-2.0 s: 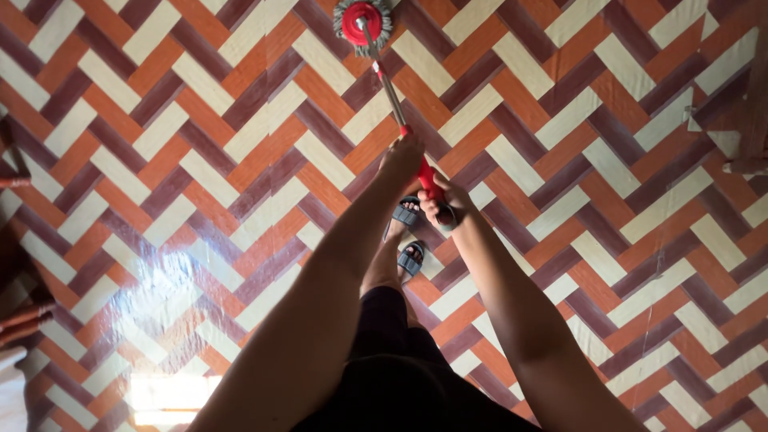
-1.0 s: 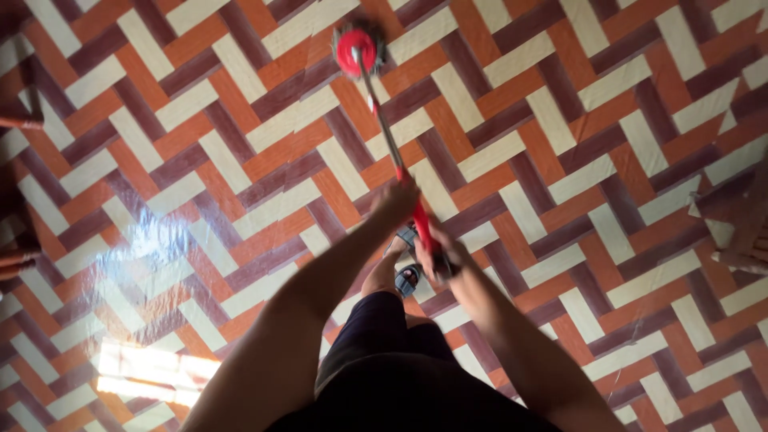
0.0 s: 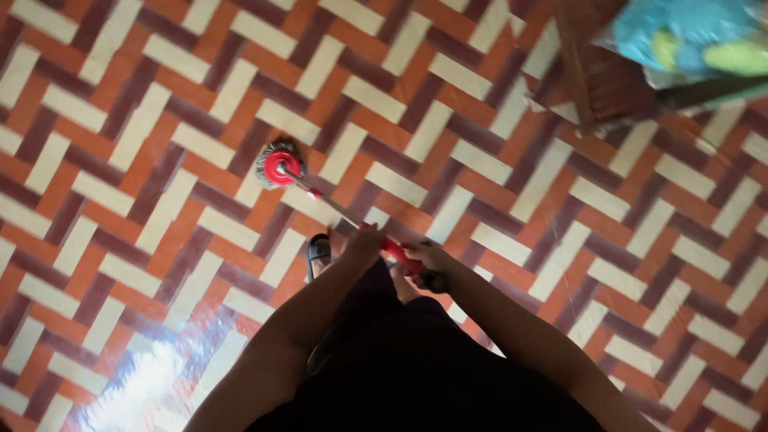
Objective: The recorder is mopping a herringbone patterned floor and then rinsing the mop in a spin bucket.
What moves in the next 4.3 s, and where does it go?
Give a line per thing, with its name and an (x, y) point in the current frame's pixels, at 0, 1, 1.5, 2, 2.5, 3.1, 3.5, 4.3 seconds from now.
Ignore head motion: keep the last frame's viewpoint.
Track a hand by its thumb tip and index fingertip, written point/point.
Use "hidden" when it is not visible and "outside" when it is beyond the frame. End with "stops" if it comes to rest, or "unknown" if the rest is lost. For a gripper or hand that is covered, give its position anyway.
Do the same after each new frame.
red spin mop: (336, 208) (663, 169) (655, 191) (539, 205) (597, 212) (546, 225) (508, 253) (434, 282)
left hand: (379, 241)/(381, 237) (662, 232)/(661, 234) (697, 258)/(694, 250) (576, 233)/(567, 226) (664, 244)/(650, 241) (607, 237)/(591, 233) (618, 263)/(595, 254) (518, 282)/(504, 280)
right hand: (408, 249)/(398, 246) (704, 259)/(684, 252) (761, 268)/(731, 263) (632, 233)/(620, 238) (741, 253)/(704, 247) (678, 237)/(696, 258) (641, 256)/(667, 275) (534, 272)/(548, 287)

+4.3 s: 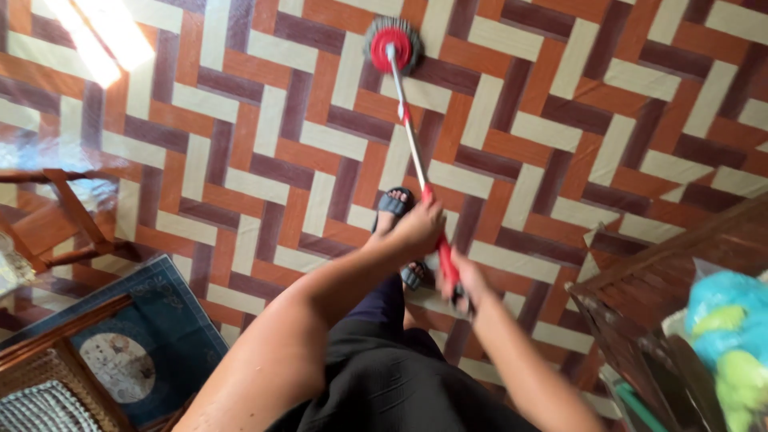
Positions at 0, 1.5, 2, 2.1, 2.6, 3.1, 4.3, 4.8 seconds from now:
red spin mop: (413, 144) (300, 54) (331, 237) (321, 236) (232, 88) (222, 108) (163, 138) (176, 233)
left hand: (434, 237)/(433, 222) (346, 140)/(346, 120) (375, 335)/(374, 310) (366, 332)/(369, 310) (281, 153)/(278, 136) (272, 183)/(270, 162) (212, 191)/(211, 178) (224, 302)/(220, 290)
right hand: (456, 247)/(444, 264) (357, 139)/(350, 160) (396, 334)/(392, 361) (382, 331)/(379, 350) (301, 158)/(290, 179) (278, 187)/(272, 204) (211, 197)/(213, 211) (241, 303)/(241, 324)

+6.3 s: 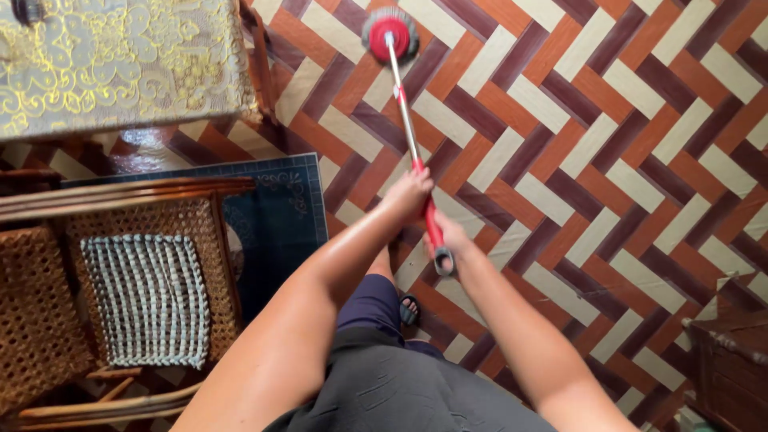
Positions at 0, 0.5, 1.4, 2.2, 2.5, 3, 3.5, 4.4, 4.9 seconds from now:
red spin mop: (407, 122) (398, 291) (296, 110) (390, 336) (404, 347) (445, 375) outside outside outside
left hand: (427, 208)/(427, 190) (431, 392)/(426, 370) (316, 183)/(319, 171) (388, 423)/(405, 404) (398, 416)/(409, 405) (442, 427)/(454, 422) outside outside outside
right hand: (438, 209)/(426, 214) (448, 406)/(439, 384) (324, 189)/(319, 202) outside/(398, 423) outside/(404, 421) outside/(451, 429) outside outside outside

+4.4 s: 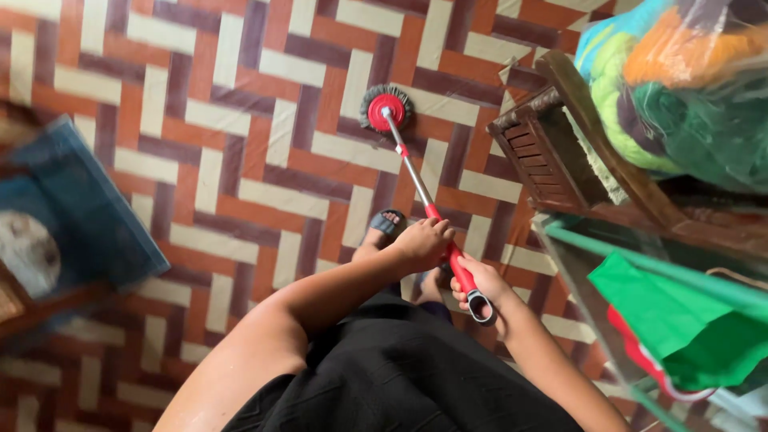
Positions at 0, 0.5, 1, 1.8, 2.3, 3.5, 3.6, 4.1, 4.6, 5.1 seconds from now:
red spin mop: (415, 176) (427, 175) (352, 39) (434, 164) (428, 125) (429, 172) (411, 186) (312, 108) (246, 26) (307, 194)
left hand: (445, 257)/(447, 237) (478, 243)/(477, 228) (396, 105)/(394, 94) (466, 246)/(463, 236) (465, 198)/(463, 178) (472, 252)/(466, 234) (459, 257)/(451, 241) (359, 169)/(357, 150) (290, 90)/(289, 75) (332, 284)/(337, 263)
right hand: (459, 258)/(447, 251) (499, 246)/(491, 261) (409, 98)/(406, 122) (484, 246)/(478, 271) (478, 199)/(470, 214) (482, 251)/(474, 271) (474, 261)/(468, 280) (372, 172)/(371, 196) (296, 84)/(289, 106) (350, 280)/(345, 308)

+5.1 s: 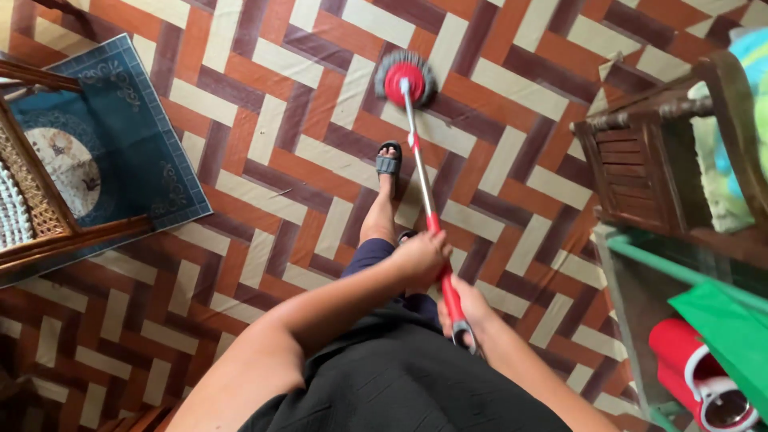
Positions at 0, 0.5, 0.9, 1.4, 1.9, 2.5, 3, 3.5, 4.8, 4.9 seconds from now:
red spin mop: (421, 172) (387, 179) (318, 34) (334, 49) (345, 237) (270, 125) (232, 43) (267, 239) (159, 69) (163, 95)
left hand: (434, 273)/(441, 252) (419, 263)/(415, 251) (355, 115)/(356, 99) (367, 139)/(367, 126) (369, 338)/(369, 313) (306, 203)/(305, 187) (271, 120)/(272, 104) (288, 328)/(288, 314) (206, 143)/(207, 134) (211, 179)/(211, 168)
right hand: (454, 272)/(445, 300) (430, 274)/(426, 305) (362, 105)/(357, 133) (375, 131)/(367, 160) (383, 334)/(370, 349) (310, 203)/(302, 234) (266, 111)/(259, 135) (297, 334)/(287, 360) (200, 140)/(190, 160) (204, 172)/(197, 191)

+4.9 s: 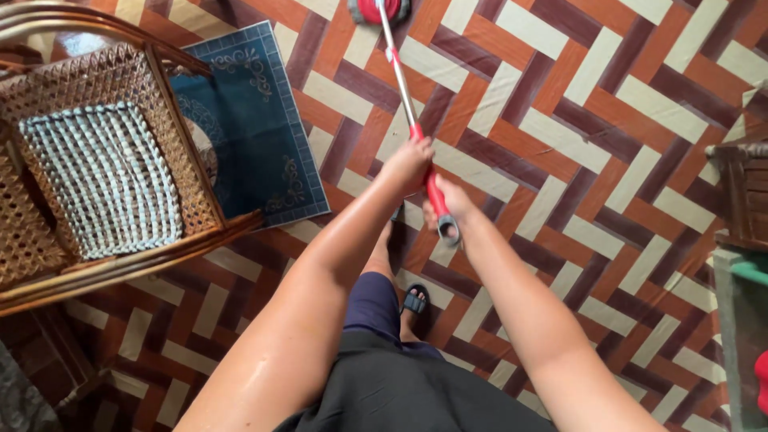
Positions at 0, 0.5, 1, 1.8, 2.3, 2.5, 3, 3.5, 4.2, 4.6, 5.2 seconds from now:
red spin mop: (402, 86) (408, 295) (349, 198) (308, 172) (337, 306) (318, 264) (246, 89) (263, 138) (359, 320) (317, 313) (376, 297)
left hand: (421, 179)/(422, 167) (437, 379)/(434, 363) (383, 280)/(381, 265) (338, 252)/(335, 245) (369, 396)/(367, 381) (354, 351)/(350, 339) (280, 170)/(280, 158) (286, 232)/(289, 223) (358, 399)/(362, 390) (311, 386)/(316, 376) (354, 364)/(361, 363)
right hand: (437, 172)/(423, 192) (453, 396)/(437, 413) (395, 289)/(383, 308) (348, 254)/(341, 280) (379, 408)/(370, 419) (362, 366)/(357, 377) (277, 174)/(274, 185) (292, 236)/(283, 273) (360, 418)/(344, 420) (314, 398)/(300, 412) (334, 389)/(329, 399)

